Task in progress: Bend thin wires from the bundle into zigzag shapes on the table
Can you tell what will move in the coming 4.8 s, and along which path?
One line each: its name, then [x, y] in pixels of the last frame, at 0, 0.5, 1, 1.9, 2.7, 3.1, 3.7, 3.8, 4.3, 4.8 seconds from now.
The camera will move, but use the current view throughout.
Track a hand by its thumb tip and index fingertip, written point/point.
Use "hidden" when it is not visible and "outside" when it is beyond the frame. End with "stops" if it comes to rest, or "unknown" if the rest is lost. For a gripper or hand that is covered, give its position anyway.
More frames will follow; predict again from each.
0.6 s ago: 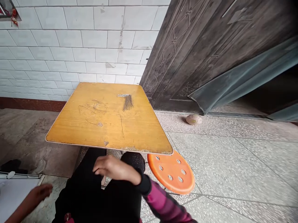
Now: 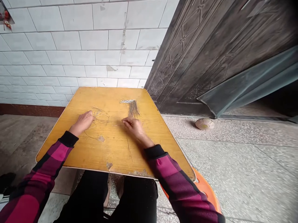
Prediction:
thin metal wire: hidden [98, 119] [104, 122] [113, 127] [111, 125] [109, 123] [106, 117] [105, 117] [114, 137] [119, 145]
left hand: [91, 120]/[93, 122] [89, 119]/[92, 122] [99, 124]/[99, 125] [109, 128]/[110, 130] [105, 125]/[104, 129] [101, 120]/[98, 124] [90, 113]/[86, 117] [90, 114]/[87, 117] [110, 130]/[108, 134] [108, 130]/[109, 133]
right hand: [123, 121]/[122, 122] [123, 123]/[121, 124] [121, 121]/[120, 124] [118, 127]/[115, 127] [120, 128]/[116, 125] [122, 129]/[119, 129] unknown

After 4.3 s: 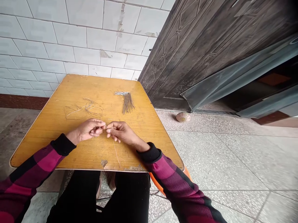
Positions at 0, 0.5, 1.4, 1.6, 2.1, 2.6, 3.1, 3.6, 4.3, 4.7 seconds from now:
thin metal wire: [110, 133] [117, 140] [123, 138] [121, 137] [125, 141] stops
thin metal wire: hidden hidden hidden hidden hidden [99, 116] [94, 112] [87, 113] [106, 115] [110, 124]
left hand: [105, 124]/[103, 129] [102, 124]/[102, 127] [100, 121]/[102, 120] [99, 121]/[101, 121] [85, 109]/[85, 109] [101, 121]/[97, 121] [86, 107]/[84, 111] [68, 101]/[62, 104] [99, 120]/[94, 122] [105, 121]/[108, 128]
right hand: [107, 130]/[106, 131] [108, 128]/[105, 122] [119, 121]/[117, 118] [119, 122]/[118, 119] [117, 122]/[115, 122] [117, 120]/[116, 120] [116, 121]/[115, 121] [116, 121]/[114, 122] [117, 119]/[116, 110] [114, 125]/[109, 124]

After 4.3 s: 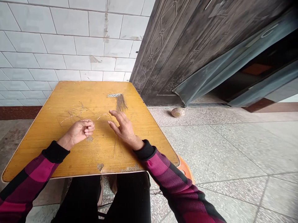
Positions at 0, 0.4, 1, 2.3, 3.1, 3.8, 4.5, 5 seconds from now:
thin metal wire: [99, 118] [103, 127] [102, 129] [101, 119] [99, 116] [109, 135] [106, 139] [104, 137]
left hand: [92, 125]/[87, 127] [97, 124]/[101, 132] [102, 129]/[102, 132] [96, 121]/[93, 123] [86, 116]/[85, 118] [98, 127]/[96, 132] [98, 127]/[98, 131] [92, 122]/[93, 124]
right hand: [109, 122]/[108, 113] [106, 128]/[102, 127] [106, 130]/[99, 126] [116, 123]/[107, 119] [120, 121]/[115, 122] [121, 116]/[118, 118] [101, 134]/[104, 138] [101, 140]/[100, 138]

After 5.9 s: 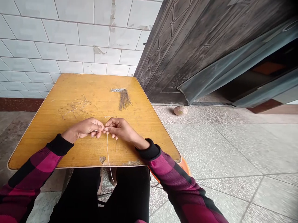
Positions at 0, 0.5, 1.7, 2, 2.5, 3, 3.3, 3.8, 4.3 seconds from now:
thin metal wire: [108, 149] [111, 145] [118, 132] [118, 132] [118, 132] [118, 132] [118, 132] [118, 132] hidden
thin metal wire: hidden hidden hidden hidden [92, 105] [84, 97] [70, 92] [78, 98] [105, 120]
left hand: [106, 129]/[104, 134] [103, 128]/[103, 131] [59, 106]/[60, 106] [62, 106]/[62, 107] [93, 106]/[94, 108] [82, 93]/[84, 94] [56, 83]/[57, 83] [66, 89]/[63, 89] [102, 112]/[100, 111]
right hand: [104, 129]/[106, 129] [108, 126]/[110, 128] [121, 113]/[122, 117] [121, 113]/[121, 116] [120, 113]/[120, 116] [120, 113]/[119, 115] [119, 113]/[119, 116] [119, 111]/[119, 115] [113, 118]/[109, 119]

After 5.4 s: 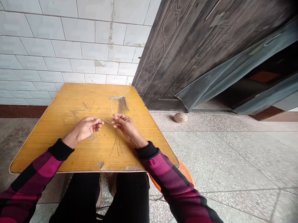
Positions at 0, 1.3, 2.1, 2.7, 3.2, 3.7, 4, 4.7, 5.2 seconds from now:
thin metal wire: [108, 122] [104, 116] [112, 137] [117, 138] [117, 138] [117, 138] [114, 143] [109, 146] [105, 144]
left hand: [100, 120]/[100, 121] [88, 115]/[88, 115] [104, 131]/[101, 133] [103, 128]/[103, 126] [100, 125]/[101, 128] [101, 124]/[101, 125] [105, 127]/[103, 132] [100, 126]/[99, 128] [98, 124]/[97, 126]
right hand: [115, 117]/[114, 115] [123, 120]/[118, 121] [113, 126]/[111, 127] [110, 125]/[110, 124] [112, 123]/[112, 123] [112, 123]/[111, 122] [106, 128]/[106, 127] [103, 133]/[101, 126] [101, 138]/[100, 127]

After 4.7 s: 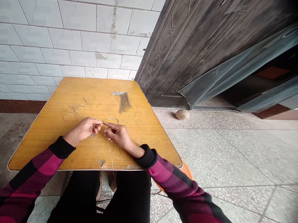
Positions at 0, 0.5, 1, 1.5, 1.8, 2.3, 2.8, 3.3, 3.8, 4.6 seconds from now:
thin metal wire: [109, 144] [106, 141] [98, 135] [104, 137] [105, 133] [110, 144] [116, 138] [116, 135] stops
left hand: [101, 123]/[100, 126] [98, 121]/[98, 123] [92, 117]/[91, 118] [100, 119]/[100, 123] [98, 114]/[98, 118] [107, 124]/[103, 130] [100, 124]/[99, 123] [81, 108]/[82, 109] [61, 111]/[61, 111] unknown
right hand: [104, 131]/[101, 123] [101, 136]/[100, 124] [104, 160]/[98, 134] [107, 126]/[107, 126] [103, 129]/[104, 127] [106, 126]/[107, 127] [115, 121]/[116, 123] [119, 117]/[119, 119] stops

